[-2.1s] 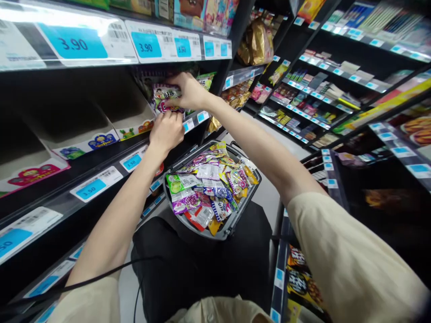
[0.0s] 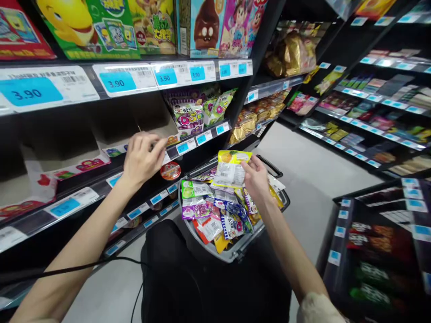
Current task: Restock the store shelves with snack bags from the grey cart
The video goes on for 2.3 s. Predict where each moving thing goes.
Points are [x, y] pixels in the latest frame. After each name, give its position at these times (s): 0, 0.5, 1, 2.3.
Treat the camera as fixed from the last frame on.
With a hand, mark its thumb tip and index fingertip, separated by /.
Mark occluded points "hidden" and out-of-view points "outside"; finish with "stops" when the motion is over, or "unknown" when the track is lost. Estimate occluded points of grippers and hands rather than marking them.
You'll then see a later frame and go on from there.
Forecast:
yellow gummy bag: [231, 169] [173, 163] [188, 146] hidden
left hand: [164, 153]/[170, 143] [178, 178]/[170, 160] [178, 168]/[173, 141] [164, 150]/[164, 148]
right hand: [241, 163]/[248, 156] [191, 182]/[193, 176] [180, 155]/[193, 141] [152, 132]/[149, 128]

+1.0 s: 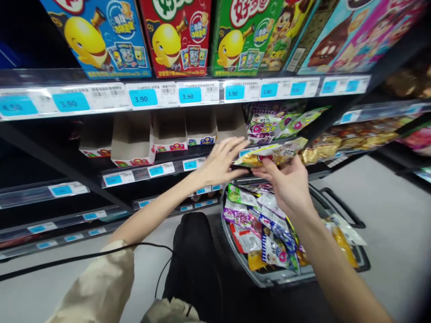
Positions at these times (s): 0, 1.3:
left hand: [245, 169]/[249, 144] [231, 149]/[231, 148]
right hand: [262, 158]/[273, 149] [223, 132]/[220, 127]

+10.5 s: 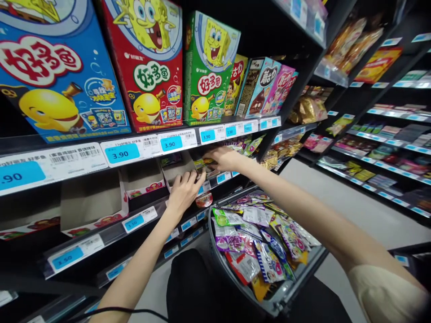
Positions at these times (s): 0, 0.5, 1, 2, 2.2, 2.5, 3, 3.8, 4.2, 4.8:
second yellow gummy bag: [204, 161] hidden hidden [196, 148] stops
green apple gummy bag: [228, 217] [228, 217] [228, 217] [228, 217] [227, 214] [247, 207] [289, 202] [297, 181] [281, 149] [258, 139]
left hand: [197, 182]/[203, 170] [197, 183]/[202, 174] [198, 183]/[201, 175] [198, 185]/[203, 175] [198, 185]/[203, 177] [197, 185]/[203, 175] [231, 194]/[236, 189] [259, 157]/[255, 148] [255, 156]/[249, 150] [250, 157]/[251, 151]

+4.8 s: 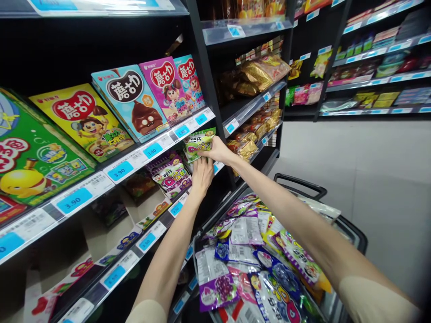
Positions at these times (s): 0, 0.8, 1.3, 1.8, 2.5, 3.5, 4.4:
green apple gummy bag: [200, 144] [211, 135] [197, 149] [198, 150] [199, 150] [199, 150] hidden
purple grape gummy bag: [300, 258] [300, 258] [300, 258] [300, 258] [300, 258] hidden [204, 177]
left hand: [207, 164]/[207, 157] [210, 165]/[212, 162] [212, 166]/[213, 162] [212, 168]/[213, 160] [217, 167]/[218, 157] [181, 190]/[182, 185] [186, 191]/[184, 180]
right hand: [195, 156]/[195, 143] [209, 138]/[209, 133] [189, 135]/[190, 136] [169, 143]/[173, 140] [277, 225]/[266, 206] unknown

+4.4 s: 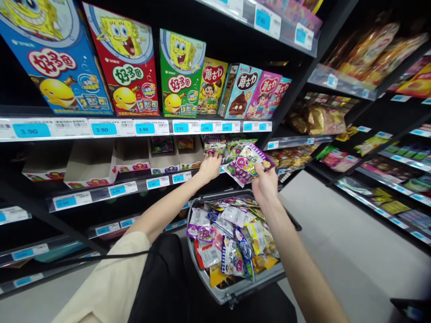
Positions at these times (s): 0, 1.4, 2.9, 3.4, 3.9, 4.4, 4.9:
purple grape gummy bag: [248, 163] [218, 149] hidden hidden hidden [216, 147] [213, 146]
left hand: [218, 165]/[220, 157] [218, 168]/[218, 165] [218, 172]/[225, 165] [218, 172]/[221, 158] [217, 171]/[221, 162] [212, 170]/[217, 167] [212, 170]/[216, 167]
right hand: [256, 162]/[258, 157] [224, 157]/[223, 152] unknown

